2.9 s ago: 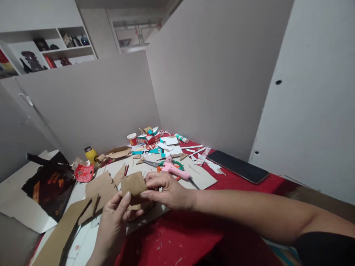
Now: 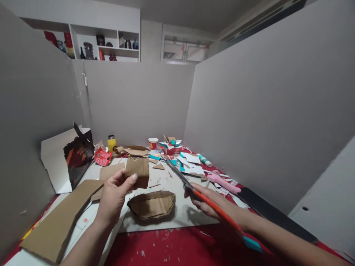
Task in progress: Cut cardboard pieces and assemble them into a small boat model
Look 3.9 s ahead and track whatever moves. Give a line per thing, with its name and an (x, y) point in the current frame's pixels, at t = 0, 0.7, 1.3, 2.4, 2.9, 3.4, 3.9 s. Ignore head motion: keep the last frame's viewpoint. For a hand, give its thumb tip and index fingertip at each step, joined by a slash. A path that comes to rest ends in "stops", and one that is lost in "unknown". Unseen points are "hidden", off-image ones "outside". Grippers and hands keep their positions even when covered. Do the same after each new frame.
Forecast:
small brown cardboard piece: (138, 172) (150, 175) (151, 175) (140, 167) (133, 161) (140, 169) (147, 178)
orange-handled scissors: hidden (169, 164) (174, 166) (175, 168) (173, 215) (191, 216) (193, 176)
left hand: (138, 175)/(137, 171) (148, 181)/(150, 178) (150, 182)/(150, 181) (139, 173)/(135, 175) (131, 169)/(130, 171) unknown

